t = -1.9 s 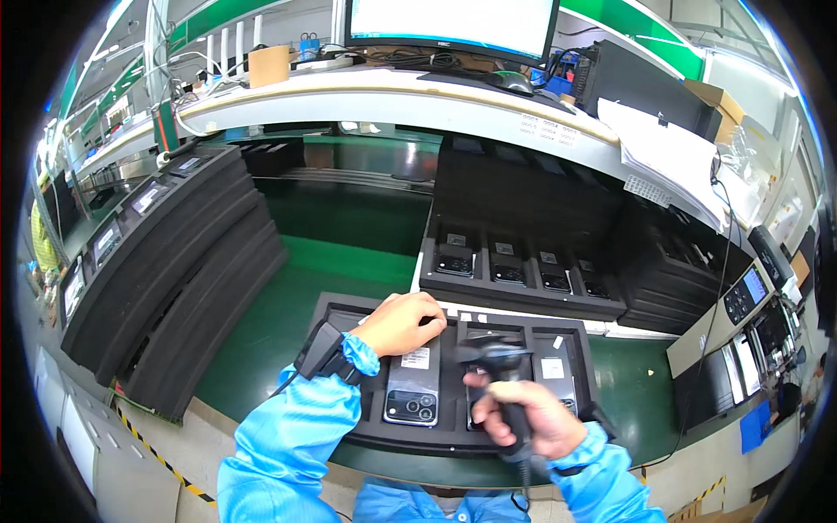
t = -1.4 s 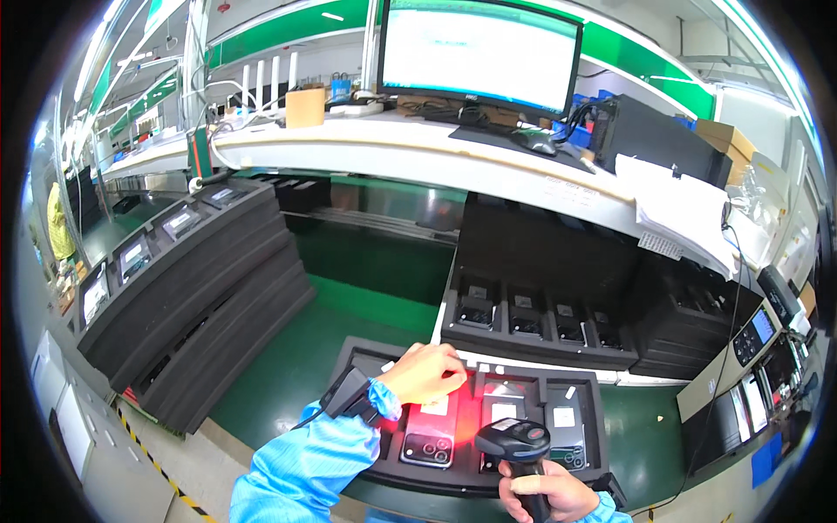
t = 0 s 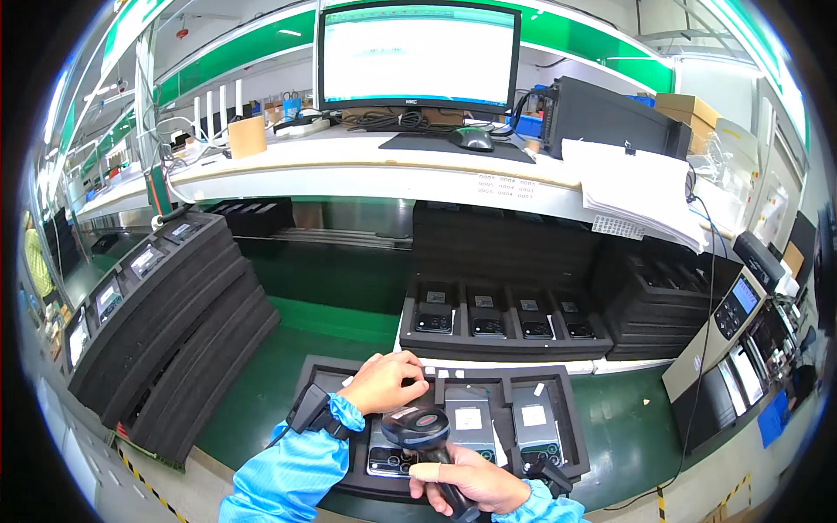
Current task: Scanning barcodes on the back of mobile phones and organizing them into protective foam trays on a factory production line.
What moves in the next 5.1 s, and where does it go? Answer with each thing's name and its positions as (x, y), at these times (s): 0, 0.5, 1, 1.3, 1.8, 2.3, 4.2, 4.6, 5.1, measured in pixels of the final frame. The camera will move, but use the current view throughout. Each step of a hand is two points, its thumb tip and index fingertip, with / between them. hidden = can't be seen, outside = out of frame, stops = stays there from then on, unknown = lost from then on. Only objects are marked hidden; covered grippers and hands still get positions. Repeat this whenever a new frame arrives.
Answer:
black handheld barcode scanner: (425, 447) (426, 464) (637, 418) (644, 412) (639, 409) (635, 408) (637, 425) (637, 425) (641, 412)
gray phone with barcode sticker: (387, 451) (387, 451) (388, 436) (374, 442) (386, 438) (389, 432) (389, 441) (381, 434) (396, 440)
white printed label: hidden hidden hidden hidden hidden hidden hidden (456, 426) (424, 453)
left hand: (424, 389)/(419, 386) (421, 390)/(422, 389) (433, 394)/(418, 390) (431, 378)/(412, 377) (420, 385)/(410, 381) (413, 385)/(425, 377) (428, 375)/(430, 367) (408, 374)/(426, 355) (431, 389)/(433, 358)
right hand: (411, 470)/(410, 469) (430, 488)/(428, 486) (637, 427)/(640, 417) (641, 413)/(646, 414) stops

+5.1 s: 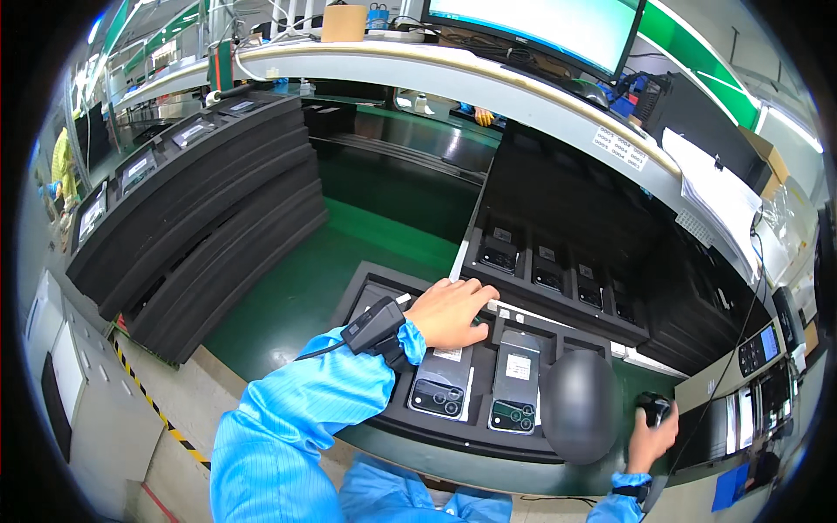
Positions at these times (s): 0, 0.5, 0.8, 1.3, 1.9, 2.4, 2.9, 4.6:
black handheld barcode scanner: (653, 413) (628, 379) (430, 353) (582, 401) (647, 416) (642, 415) (643, 411) (643, 429)
gray phone with barcode sticker: (442, 374) (457, 356) stops
gray phone with barcode sticker: (370, 307) (370, 307) (370, 307) (367, 349) (350, 322) (344, 326) (347, 327) (341, 301)
left hand: (481, 328)/(490, 296) (394, 294)/(402, 278) (374, 275)/(391, 273) (397, 330)/(400, 281) (379, 312)/(387, 272) (370, 306)/(379, 275) (370, 307)/(373, 278) (358, 300)/(368, 230)
right hand: (640, 415)/(667, 403) (636, 368)/(609, 363) (425, 350)/(408, 363) (566, 426)/(556, 405) (630, 434)/(633, 432) (629, 429)/(631, 429) (631, 428)/(632, 428) (745, 396)/(736, 396)

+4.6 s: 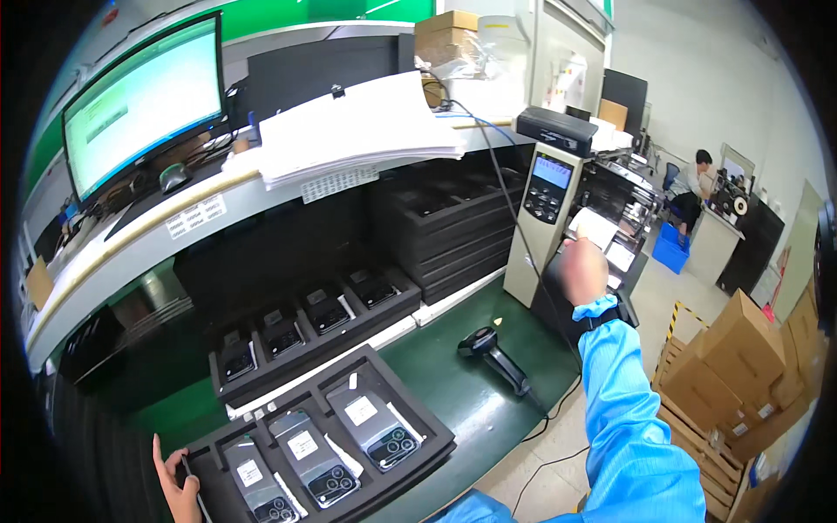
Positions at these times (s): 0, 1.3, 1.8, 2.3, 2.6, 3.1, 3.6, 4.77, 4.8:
black handheld barcode scanner: (497, 357) (497, 357) (497, 357) (497, 357) (497, 357) (497, 357) hidden (480, 348) (478, 349)
black foam tray of four phones: (301, 458) (301, 458) (301, 458) (290, 441) (277, 449) (285, 463) (302, 331) (295, 317) (295, 317)
gray phone with barcode sticker: (258, 484) (258, 484) (258, 484) (257, 458) (250, 477) (249, 481) (273, 336) (265, 326) (265, 326)
gray phone with barcode sticker: (191, 490) (210, 499) (197, 485) (198, 484) (198, 482) (201, 498) (226, 356) (223, 346) (223, 346)
white printed label: (290, 496) hidden hidden hidden hidden (278, 491) (298, 338) hidden hidden
white printed label: (592, 229) (223, 508) (221, 509) (222, 506) (223, 504) (225, 500) (247, 359) (242, 348) (242, 348)
left hand: (191, 484)/(153, 432) (204, 477)/(179, 442) (197, 473)/(177, 441) (191, 465)/(173, 441) (160, 482)/(157, 469) (164, 521)/(165, 509) (212, 375)/(201, 369) (337, 394)/(327, 363) (356, 394)/(349, 365)
right hand: (582, 228)/(574, 235) outside (238, 521)/(253, 516) (406, 423)/(413, 394) (408, 433)/(407, 407) (426, 418)/(419, 384) (407, 286)/(420, 273) (476, 356)/(493, 323) (474, 357)/(490, 327)

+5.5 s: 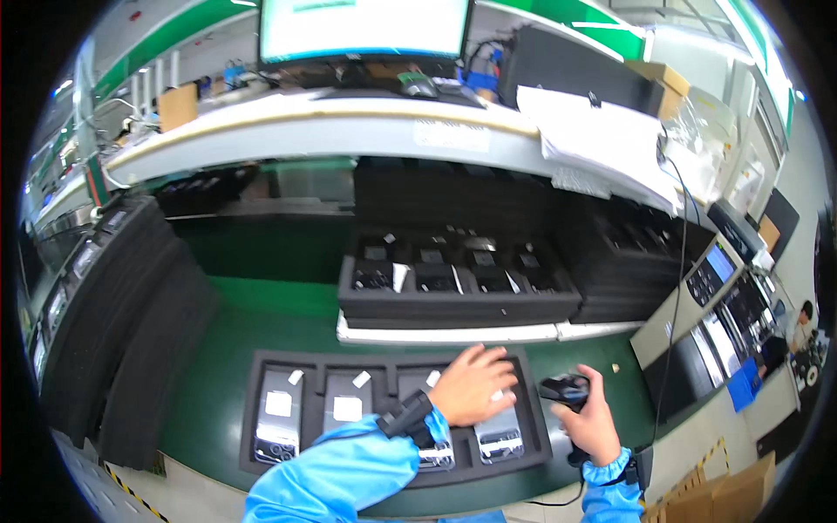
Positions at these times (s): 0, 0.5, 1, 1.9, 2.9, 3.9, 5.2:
black handheld barcode scanner: (569, 395) (563, 371) (564, 372) (567, 369) (566, 369) (568, 369) (572, 383)
left hand: (510, 400)/(512, 379) (517, 398)/(515, 375) (506, 383)/(508, 356) (514, 379)/(510, 362) stops
right hand: (555, 411)/(580, 371) (557, 382)/(577, 351) (558, 383)/(577, 351) (559, 377)/(580, 349) stops

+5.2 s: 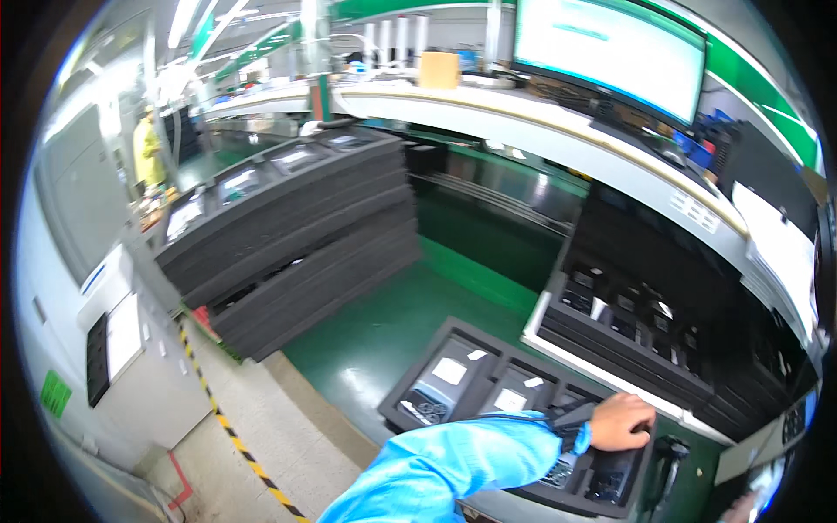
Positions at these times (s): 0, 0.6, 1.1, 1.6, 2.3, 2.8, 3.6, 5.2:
black handheld barcode scanner: (668, 468) (668, 468) (667, 458) (607, 461) (676, 470) (693, 460) (688, 454) (675, 468)
left hand: (642, 438)/(644, 424) (630, 438)/(634, 417) (621, 446)/(635, 422) (578, 406)/(581, 383) (578, 426)/(591, 404) (578, 428)/(590, 410) (579, 427)/(591, 409) (602, 410)/(597, 394)

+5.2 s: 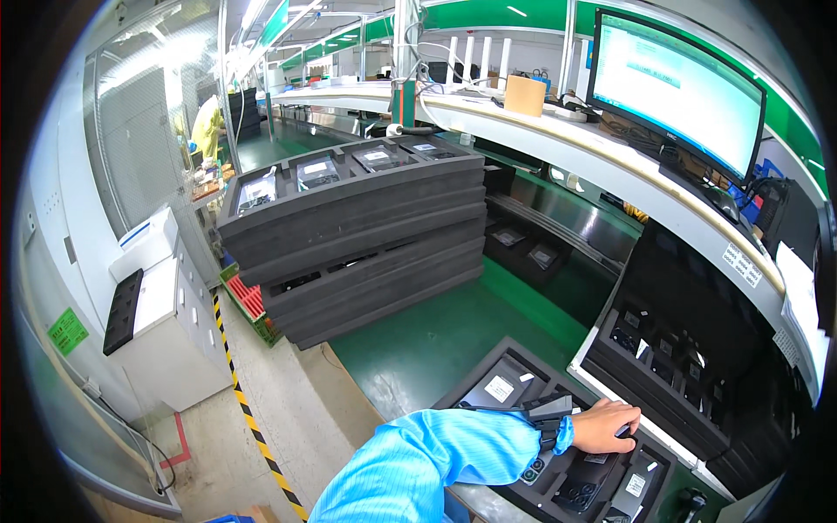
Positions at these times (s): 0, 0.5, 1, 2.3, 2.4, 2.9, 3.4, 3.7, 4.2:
black handheld barcode scanner: (688, 505) (688, 505) (688, 505) (693, 501) (669, 498) (588, 467) outside stops
left hand: (629, 446)/(626, 431) (629, 445)/(627, 431) (626, 449)/(625, 433) (608, 452)/(623, 432) (606, 434)/(615, 415) (569, 390)/(562, 379) (561, 327)/(561, 308) (573, 324)/(580, 302) (586, 301)/(564, 293)

